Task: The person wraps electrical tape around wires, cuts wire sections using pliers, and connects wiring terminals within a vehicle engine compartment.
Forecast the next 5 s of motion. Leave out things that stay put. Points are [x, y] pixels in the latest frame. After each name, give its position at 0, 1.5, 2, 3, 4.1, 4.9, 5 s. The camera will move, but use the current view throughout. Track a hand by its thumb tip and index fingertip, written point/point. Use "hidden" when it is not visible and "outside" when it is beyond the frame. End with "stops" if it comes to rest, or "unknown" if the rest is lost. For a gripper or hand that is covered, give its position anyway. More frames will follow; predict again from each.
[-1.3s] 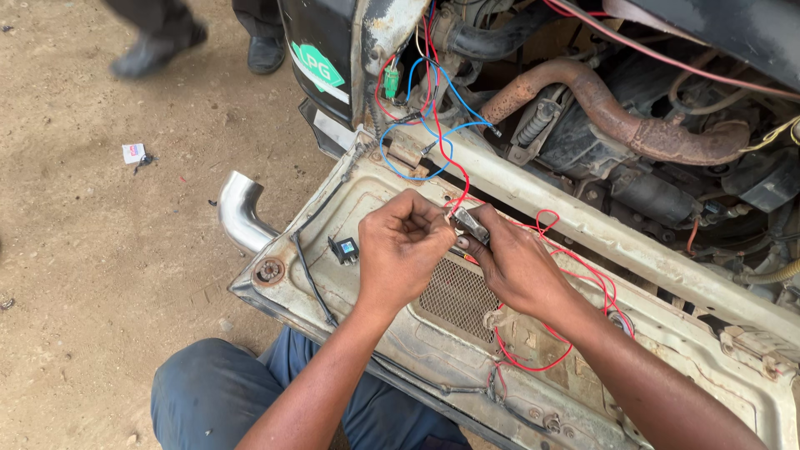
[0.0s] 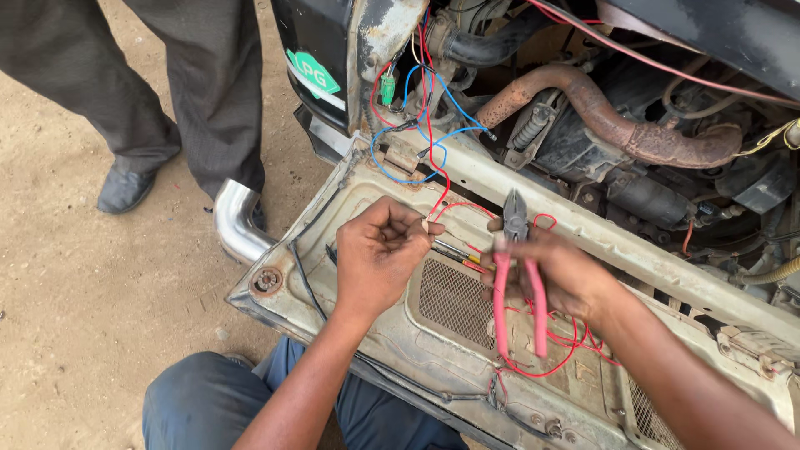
pink-handled pliers: [516, 256] [500, 258] [530, 240] [504, 253] [508, 257] [499, 251] [499, 250]
red wire with metal terminal: [444, 175] [449, 183] [457, 168] [459, 173] [467, 170] stops
left hand: [424, 233]/[420, 235] [446, 237]/[432, 236] [475, 225]/[460, 230] [452, 233]/[441, 234] [448, 240]/[442, 240] stops
right hand: [496, 247]/[487, 239] [487, 282]/[480, 245] [520, 265]/[522, 242] [500, 277]/[487, 230] [483, 274]/[497, 252] [482, 256]/[481, 230] [480, 254]/[480, 229]

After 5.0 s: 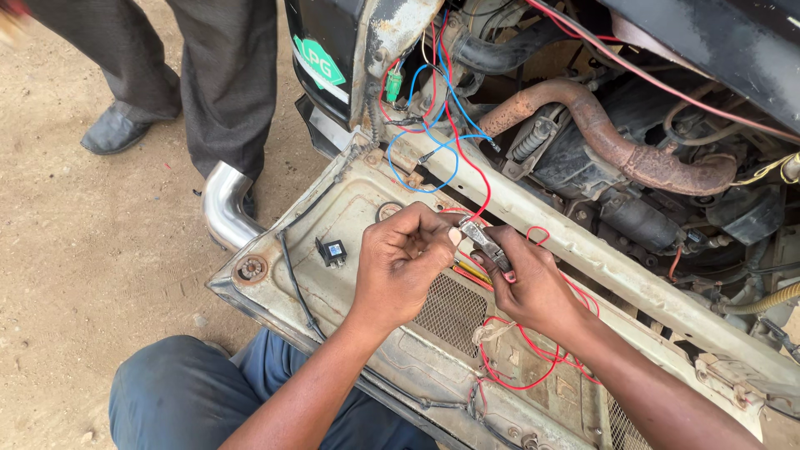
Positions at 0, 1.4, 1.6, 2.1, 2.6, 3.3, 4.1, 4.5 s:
pink-handled pliers: [498, 256] [506, 265] [507, 263] [507, 267] [505, 260] [490, 257] [454, 278] [444, 242]
red wire with metal terminal: [478, 172] [470, 173] [468, 170] [457, 169] [468, 166] [456, 165] [416, 158] [409, 163]
left hand: [450, 242]/[448, 245] [451, 239]/[444, 240] [457, 234]/[445, 238] [449, 232]/[439, 233] [452, 229]/[442, 235] [443, 225]/[432, 235] [470, 223]/[467, 259] [458, 232]/[474, 252]
right hand: [479, 259]/[481, 234] [479, 269]/[487, 248] [477, 274]/[485, 248] [482, 283]/[494, 256] [488, 273]/[493, 244] [474, 274]/[483, 238] [438, 309]/[439, 290] [453, 332]/[456, 327]

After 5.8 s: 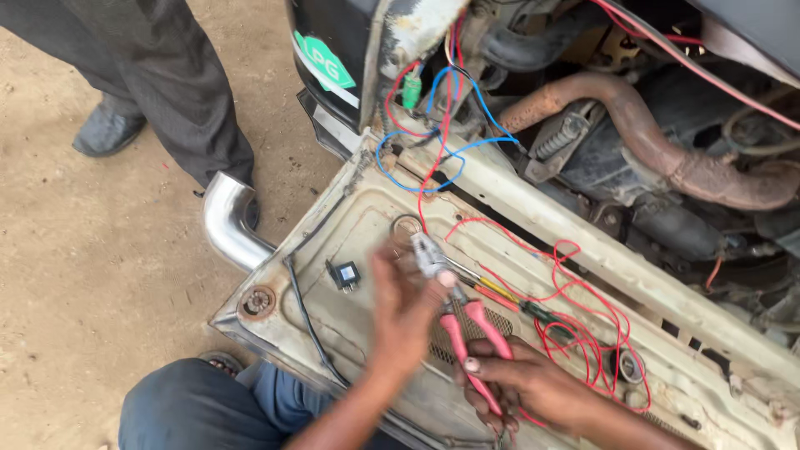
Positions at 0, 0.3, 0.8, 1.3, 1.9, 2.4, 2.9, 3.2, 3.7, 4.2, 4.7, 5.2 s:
pink-handled pliers: [459, 304] [440, 339] [396, 360] stops
red wire with metal terminal: [422, 190] [412, 209] [411, 200] [446, 181] [437, 195] [450, 200] [439, 196] [442, 197] [437, 197] [442, 193] [441, 198] [431, 196]
black electrical tape roll: [406, 228] [406, 228] [406, 228] [431, 251] [461, 244] [459, 255] [467, 236] [468, 240] stops
left hand: [444, 278]/[414, 238] [354, 238]/[358, 232] [341, 209]/[314, 202] [409, 217]/[409, 210] [453, 259]/[456, 228] [458, 280]/[460, 234] [452, 259]/[458, 244] [448, 260]/[452, 250] [450, 257]/[454, 246] [449, 255]/[448, 247] [448, 256]/[454, 241] [446, 262]/[447, 258]
right hand: [471, 366]/[465, 382] [460, 392]/[440, 370] [415, 361]/[413, 329] [433, 274]/[433, 255] [457, 274]/[460, 256] [457, 290]/[456, 267] [465, 267]/[465, 249] stops

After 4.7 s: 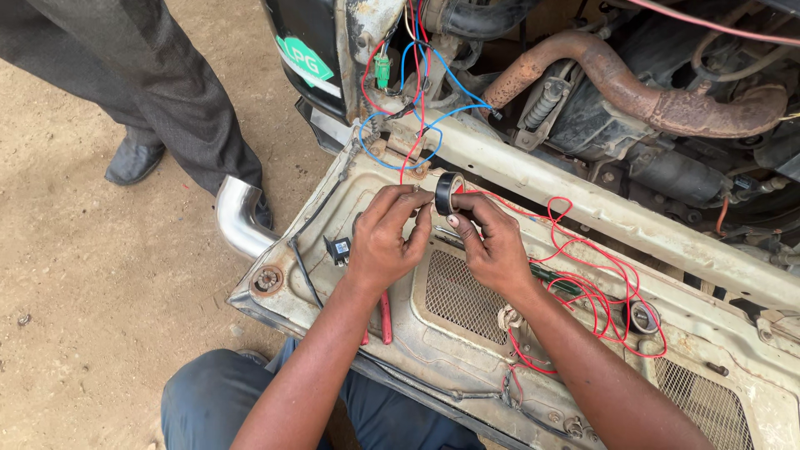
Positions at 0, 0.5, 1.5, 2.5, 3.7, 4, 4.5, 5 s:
left hand: [425, 209]/[426, 193] [426, 215]/[423, 209] [425, 210]/[422, 202] [427, 203]/[428, 192] [429, 204]/[423, 189] [425, 205]/[425, 192] stops

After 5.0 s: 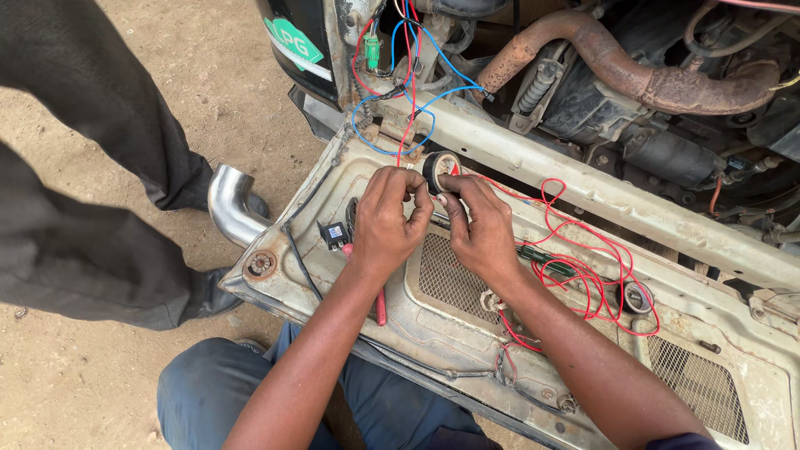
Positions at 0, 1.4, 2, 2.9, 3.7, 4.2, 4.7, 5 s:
black electrical tape roll: [441, 171] [445, 167] [441, 172] [445, 183] [434, 188] [452, 197] stops
left hand: [423, 190]/[416, 183] [424, 186]/[422, 174] [423, 189]/[416, 186] [427, 192]/[433, 176] [433, 212]/[438, 200] [422, 198]/[430, 172] [436, 199]/[435, 187] [434, 201]/[439, 185]
right hand: [445, 196]/[444, 179] [445, 196]/[441, 176] [446, 200]/[440, 182] [453, 196]/[452, 179] [457, 203]/[440, 186] [450, 212]/[454, 187] [450, 211]/[454, 194] [448, 204]/[448, 198]

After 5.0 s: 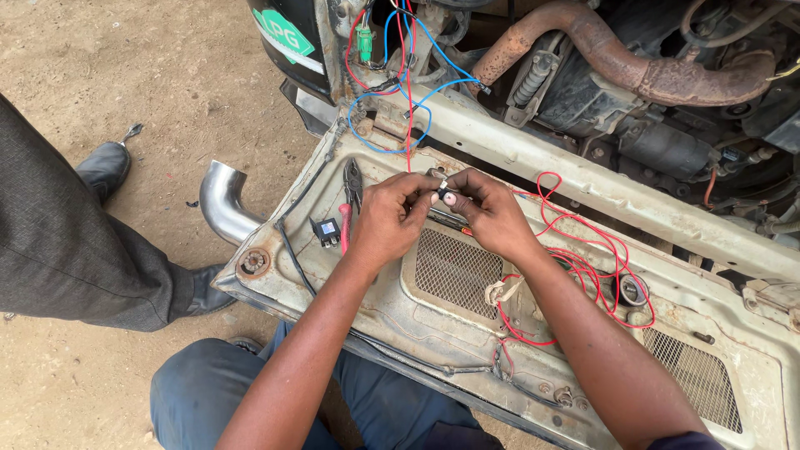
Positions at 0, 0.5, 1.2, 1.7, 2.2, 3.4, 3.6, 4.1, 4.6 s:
red wire with metal terminal: [409, 143] [411, 139] [401, 139] [392, 137] [404, 130] [394, 127] [398, 131] [399, 138] [407, 147]
black electrical tape roll: [446, 188] [431, 183] [452, 193] [450, 187] [446, 192] [426, 179] [436, 190] [457, 207] [453, 216]
left hand: [430, 195]/[436, 180] [434, 203]/[422, 156] [429, 191]/[439, 177] [435, 201]/[437, 189] [445, 218]/[440, 206] [449, 207]/[421, 143] [450, 217]/[435, 162] [443, 205]/[445, 184] [434, 200]/[436, 190]
right hand: [445, 199]/[445, 193] [449, 197]/[436, 184] [452, 218]/[452, 202] [451, 214]/[450, 192] [456, 205]/[443, 184] [453, 194]/[460, 179] [454, 194]/[470, 180] [464, 183]/[485, 178] [450, 193]/[473, 181]

